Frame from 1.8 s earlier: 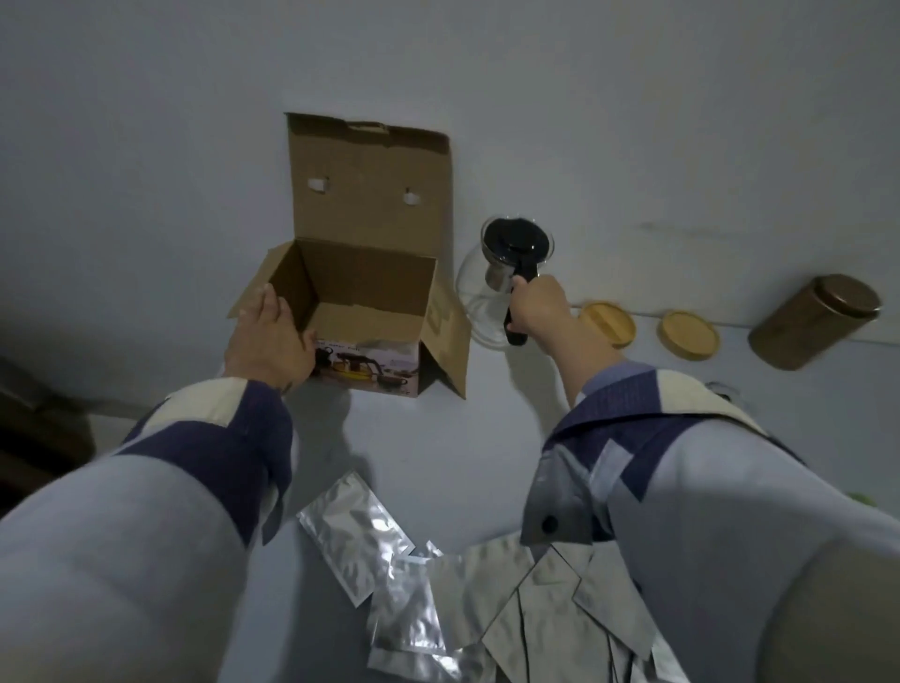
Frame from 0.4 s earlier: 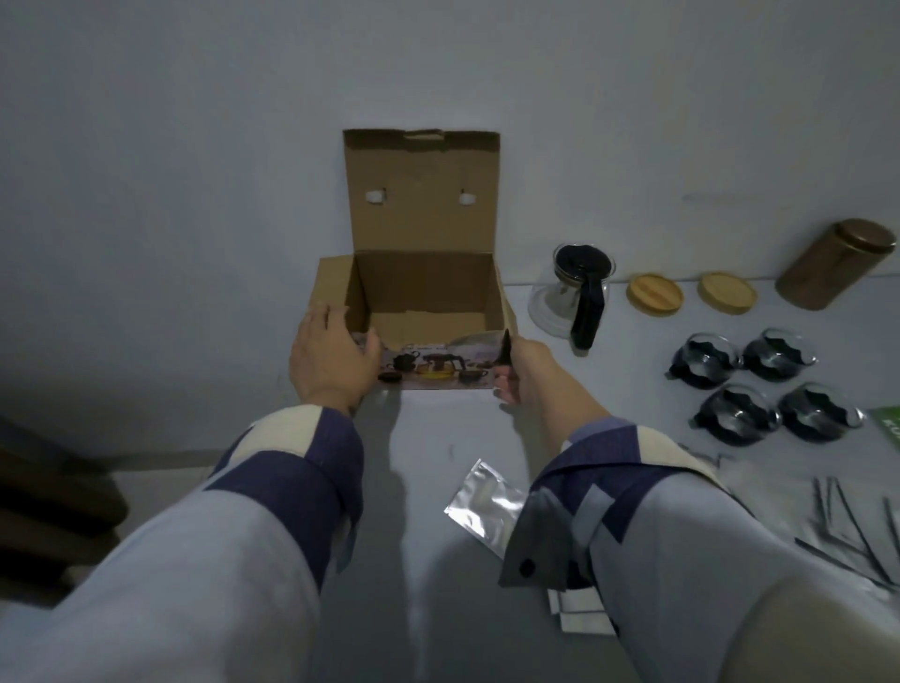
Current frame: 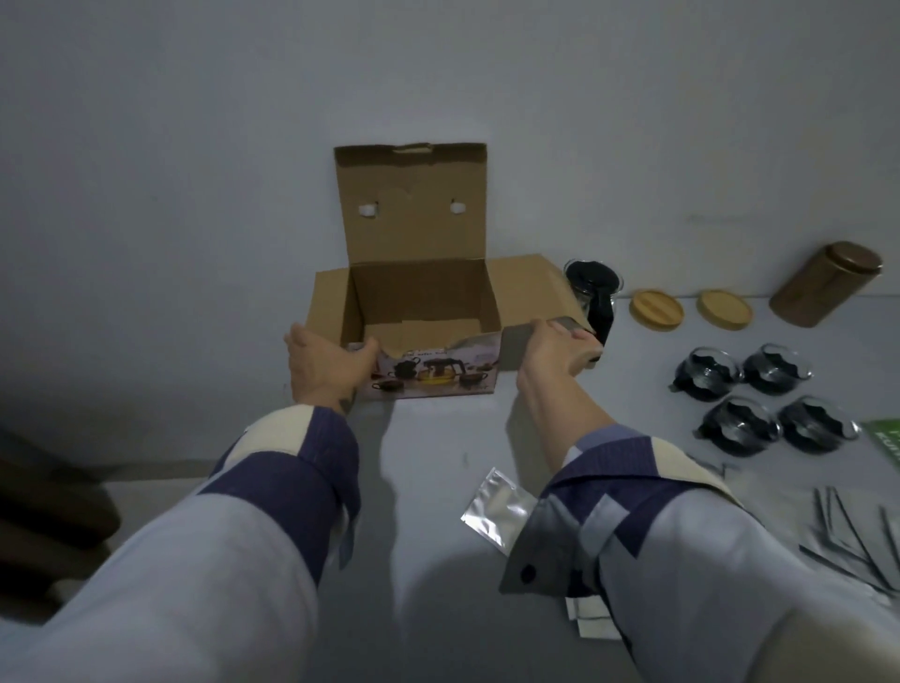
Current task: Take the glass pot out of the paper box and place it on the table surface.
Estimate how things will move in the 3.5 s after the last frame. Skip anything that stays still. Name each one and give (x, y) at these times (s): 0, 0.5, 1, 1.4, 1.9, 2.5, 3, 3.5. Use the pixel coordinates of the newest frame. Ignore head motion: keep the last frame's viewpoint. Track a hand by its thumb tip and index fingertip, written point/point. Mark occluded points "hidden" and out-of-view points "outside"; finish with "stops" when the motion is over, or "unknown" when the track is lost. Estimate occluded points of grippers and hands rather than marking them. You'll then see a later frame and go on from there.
red cardboard box: (422, 327) (430, 326) (435, 329) (435, 314) (430, 316) (430, 314) (428, 302) (430, 297)
left hand: (374, 340)/(296, 324) (394, 320)/(370, 279) (387, 327)/(363, 298) (398, 302)/(343, 262) (364, 303)/(357, 273) (370, 312)/(368, 287) (370, 299)/(363, 276) (434, 300)/(434, 262)
right hand: (536, 324)/(566, 326) (480, 337)/(473, 318) (484, 233)/(508, 226) (486, 264)/(509, 225) (499, 313)/(500, 280) (491, 320)/(497, 291) (484, 303)/(489, 279) (544, 305)/(534, 298)

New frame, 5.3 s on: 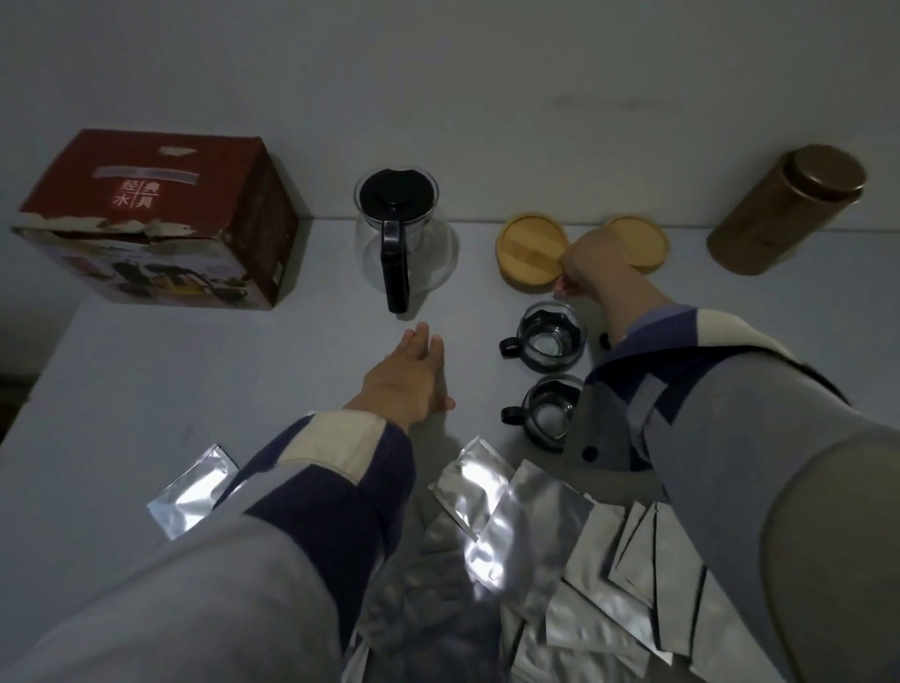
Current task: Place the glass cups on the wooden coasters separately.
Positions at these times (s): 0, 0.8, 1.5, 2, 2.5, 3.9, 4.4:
round wooden coaster: (533, 248) (528, 302) stops
round wooden coaster: (637, 242) (637, 242) (636, 242) (632, 239) (641, 246) (642, 298) (642, 298)
left hand: (451, 399)/(436, 327) (450, 400)/(435, 330) (472, 396)/(462, 312) (461, 392)/(443, 313) (453, 379)/(438, 311) (480, 401)/(452, 318) (480, 412)/(456, 322)
right hand: (567, 263)/(558, 268) (581, 290)/(578, 293) (657, 255)/(656, 266) (655, 256)/(654, 263) (676, 254)/(676, 262) (613, 327)/(626, 307) (524, 440)/(607, 395)

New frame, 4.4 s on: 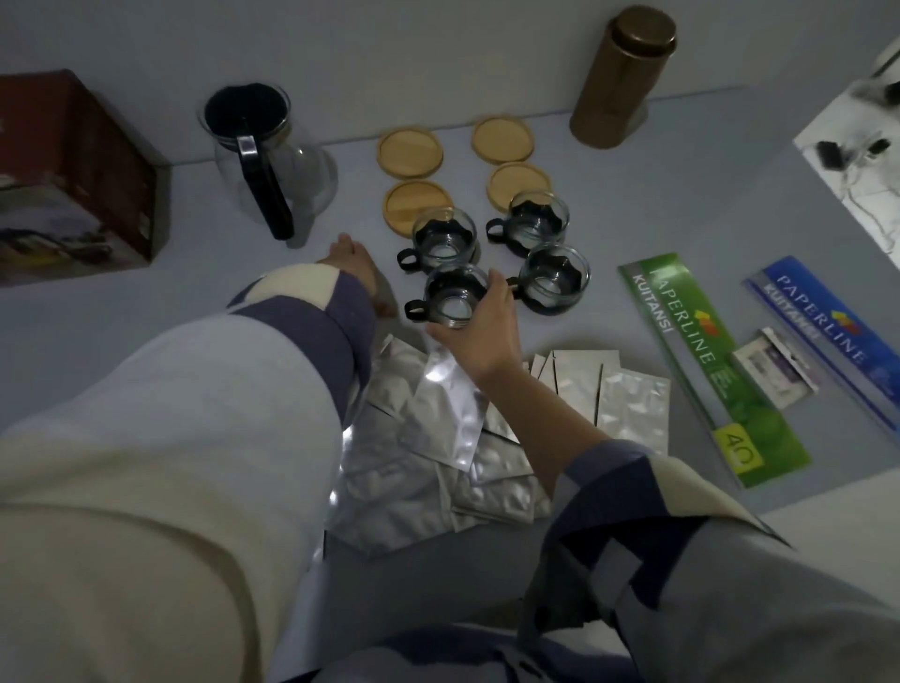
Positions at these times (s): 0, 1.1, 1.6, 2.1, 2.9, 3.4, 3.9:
glass cup with black handle: (456, 296) (410, 133) (400, 130) stops
glass cup with black handle: (443, 239) (443, 239) (443, 239) (443, 239) (415, 198) (406, 176) (402, 196)
right hand: (428, 323)/(494, 270) (385, 154)/(435, 121) (373, 153)/(428, 118) (405, 222)/(465, 170) (389, 211)/(439, 173) (382, 190)/(421, 150) (376, 212)/(422, 164)

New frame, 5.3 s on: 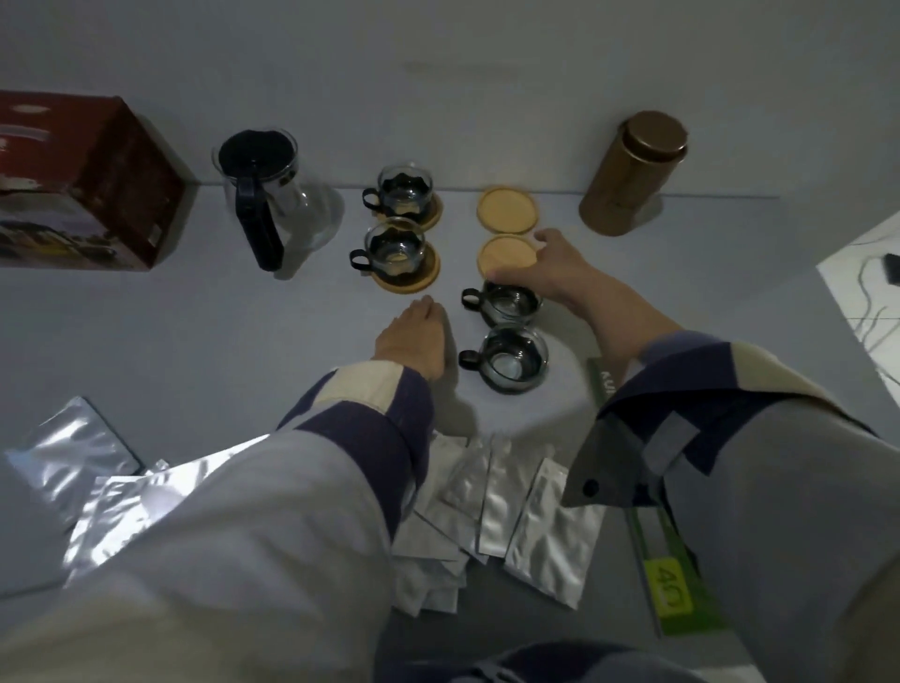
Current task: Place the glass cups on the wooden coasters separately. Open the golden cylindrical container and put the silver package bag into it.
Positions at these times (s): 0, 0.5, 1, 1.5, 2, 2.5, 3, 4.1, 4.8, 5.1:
glass cup with black handle: (513, 356) (513, 355) (532, 307) (515, 203) stops
glass cup with black handle: (510, 299) (510, 299) (510, 299) (510, 299) (510, 299) (510, 299) (511, 302) (518, 253) stops
left hand: (433, 358)/(433, 298) (438, 354)/(433, 297) (433, 363)/(434, 302) (433, 364)/(439, 298) (454, 365)/(442, 299) (448, 368)/(436, 302) (450, 366)/(437, 301) (446, 367)/(437, 301) (597, 194)/(560, 153) (639, 213)/(588, 167)
right hand: (481, 274)/(536, 234) (474, 369)/(543, 316) (504, 316)/(549, 276) (486, 207)/(531, 183) (481, 204)/(545, 168) (485, 285)/(537, 246) (491, 317)/(538, 286) (495, 264)/(566, 226) (644, 132)/(651, 111) (632, 132)/(639, 118)

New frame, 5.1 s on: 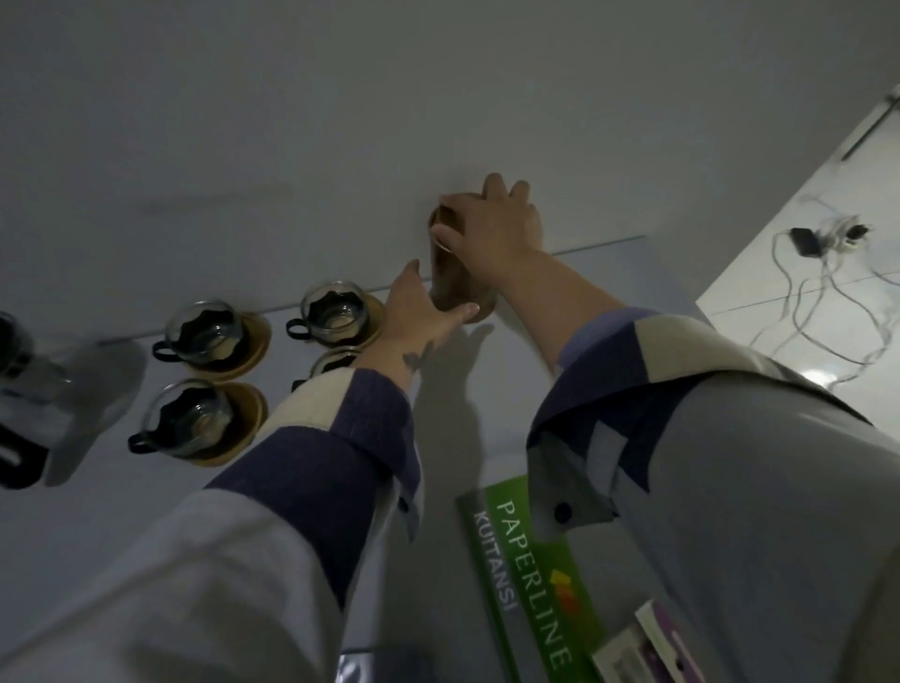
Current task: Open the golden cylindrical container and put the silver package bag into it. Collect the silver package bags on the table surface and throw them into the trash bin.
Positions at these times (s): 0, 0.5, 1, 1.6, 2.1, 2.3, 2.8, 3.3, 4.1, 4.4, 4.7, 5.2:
round golden container lid: (458, 223) (463, 203) (492, 249) (472, 369) (481, 371) stops
left hand: (477, 304)/(415, 257) (489, 285)/(447, 239) (485, 284)/(448, 243) (486, 292)/(437, 244) (396, 390)/(384, 357) (333, 534)/(320, 480) outside outside outside outside outside outside
right hand: (438, 221)/(449, 198) (438, 196)/(445, 187) (467, 257)/(495, 230) (448, 384)/(466, 359) (437, 437)/(421, 387) (405, 566)/(365, 508) outside outside outside outside outside outside

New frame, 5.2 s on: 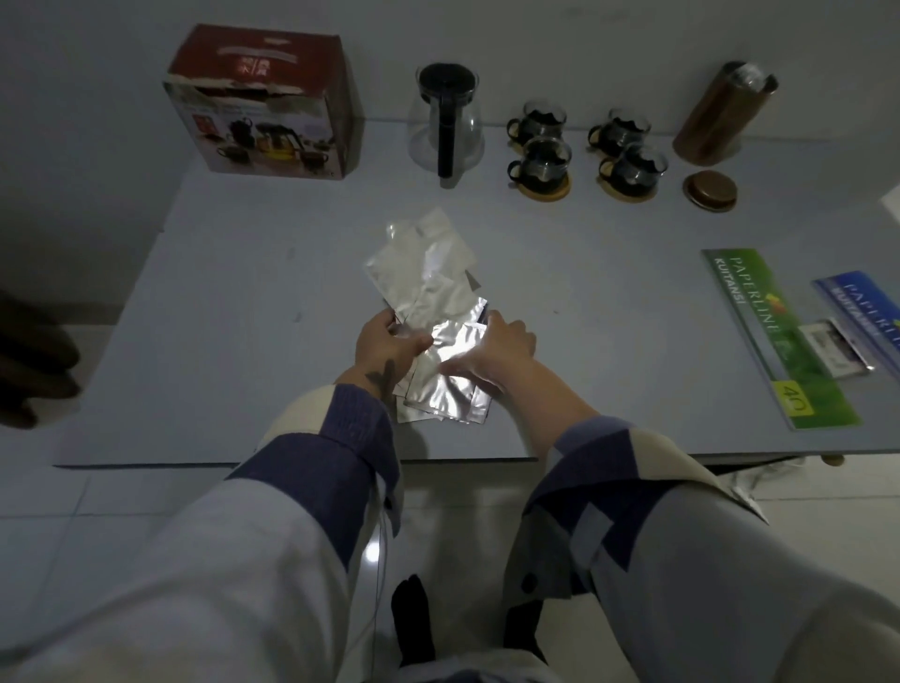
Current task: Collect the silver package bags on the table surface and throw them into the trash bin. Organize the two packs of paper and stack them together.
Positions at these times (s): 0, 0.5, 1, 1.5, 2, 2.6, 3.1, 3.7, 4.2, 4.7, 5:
bunch of silver foil bags: (433, 317) (459, 306) (623, 305) outside outside outside outside hidden hidden hidden hidden
small white and purple packet: (835, 348) (835, 348) (835, 348) (835, 348) (835, 348) (835, 348) (835, 348) (816, 345) (809, 327) (836, 313) (836, 314)
left hand: (432, 340)/(409, 319) (458, 331)/(437, 310) (642, 333)/(626, 295) outside outside outside outside (804, 310)/(789, 270) (762, 322)/(734, 237) (753, 313)/(726, 240) (759, 312)/(737, 238)
right hand: (436, 362)/(491, 316) (477, 353)/(498, 318) (642, 359)/(666, 331) outside outside outside outside (863, 342)/(862, 342) (837, 327)/(845, 315) (859, 308)/(885, 304) (851, 307)/outside

